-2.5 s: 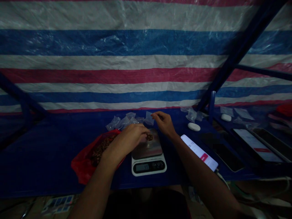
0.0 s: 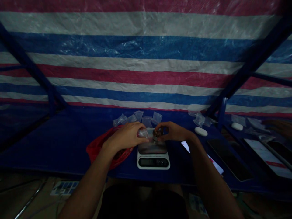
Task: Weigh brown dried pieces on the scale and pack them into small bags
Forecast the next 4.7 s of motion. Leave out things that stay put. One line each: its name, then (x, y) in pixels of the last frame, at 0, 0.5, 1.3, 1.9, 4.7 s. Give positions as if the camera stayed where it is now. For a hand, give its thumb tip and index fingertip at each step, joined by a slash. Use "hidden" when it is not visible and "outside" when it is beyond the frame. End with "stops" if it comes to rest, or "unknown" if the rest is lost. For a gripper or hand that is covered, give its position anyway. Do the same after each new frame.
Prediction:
small clear plastic cup: (157, 135) (157, 130) (152, 124) (156, 125) hidden
small clear plastic bag: (144, 133) (147, 132) (143, 128) (133, 118) (138, 125)
left hand: (148, 140)/(147, 131) (153, 138)/(150, 129) (151, 134)/(148, 120) (138, 119)/(135, 108) (113, 150)/(118, 145)
right hand: (158, 141)/(155, 134) (155, 136)/(151, 129) (150, 129)/(144, 119) (155, 133)/(151, 122) (122, 139)/(121, 142)

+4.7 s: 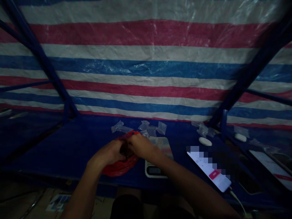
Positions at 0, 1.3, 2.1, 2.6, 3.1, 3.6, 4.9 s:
left hand: (122, 156)/(127, 151) (125, 150)/(128, 150) (131, 151)/(133, 147) (133, 151)/(133, 149) (131, 148)/(133, 149) (142, 140)/(145, 141) (166, 138)/(166, 141)
right hand: (132, 146)/(130, 148) (156, 137)/(155, 140) (163, 149)/(162, 151) (170, 169)/(180, 177) (174, 152)/(182, 162) (167, 123)/(168, 125) (172, 125)/(171, 128)

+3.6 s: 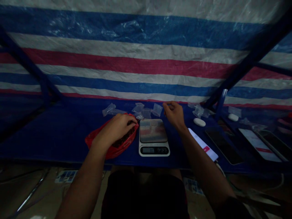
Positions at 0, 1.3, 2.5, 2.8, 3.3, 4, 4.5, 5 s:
left hand: (135, 123)/(139, 124) (161, 120)/(161, 123) (126, 135)/(133, 130) (128, 132)/(132, 132) (124, 129)/(128, 131) (153, 120)/(157, 122) (159, 123)/(160, 124) unknown

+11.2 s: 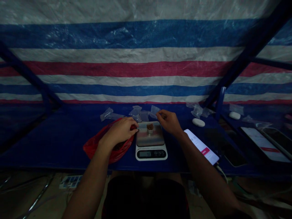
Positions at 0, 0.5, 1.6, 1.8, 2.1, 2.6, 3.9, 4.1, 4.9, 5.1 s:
small clear plastic bag: (137, 118) (137, 118) (137, 118) (137, 118) (137, 118) hidden hidden (137, 118) (135, 115) (126, 111)
left hand: (137, 128)/(139, 128) (148, 125)/(152, 126) (120, 140)/(125, 139) (121, 140)/(125, 139) (120, 138)/(123, 139) (150, 125)/(153, 124) (149, 127)/(151, 123) (140, 118)/(143, 114) (135, 110)/(133, 104) (126, 107)/(121, 100)
right hand: (157, 114)/(157, 117) (156, 114)/(156, 117) (156, 115)/(156, 118) (156, 116)/(156, 118) (156, 115)/(156, 118) (156, 114)/(156, 117) (156, 114)/(156, 117) (157, 114)/(156, 116) (159, 122)/(153, 116) (157, 125)/(151, 117)

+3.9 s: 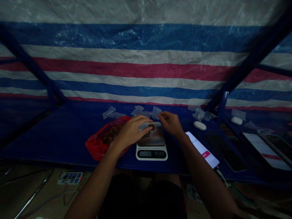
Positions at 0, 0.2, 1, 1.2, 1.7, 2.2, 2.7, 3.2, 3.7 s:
small clear plastic cup: (152, 130) (152, 130) (152, 130) (152, 130) (152, 129) (153, 128) (152, 125) (150, 121) (147, 121)
small clear plastic bag: hidden (139, 118) (137, 115) (128, 110) (141, 124) (143, 127) (142, 125) (142, 124) (141, 123)
left hand: (151, 127)/(153, 123) (143, 118)/(145, 114) (138, 110)/(136, 104) (129, 106)/(124, 99) (145, 130)/(145, 117) (146, 135)/(148, 118) (146, 133)/(148, 116) (147, 131)/(148, 115) (145, 130)/(145, 112)
right hand: (158, 115)/(158, 118) (159, 115)/(158, 117) (161, 122)/(155, 117) (159, 126)/(153, 118) (154, 134)/(151, 125) (153, 131)/(152, 124) (150, 130)/(148, 124) (147, 128)/(146, 119) (146, 125)/(146, 115)

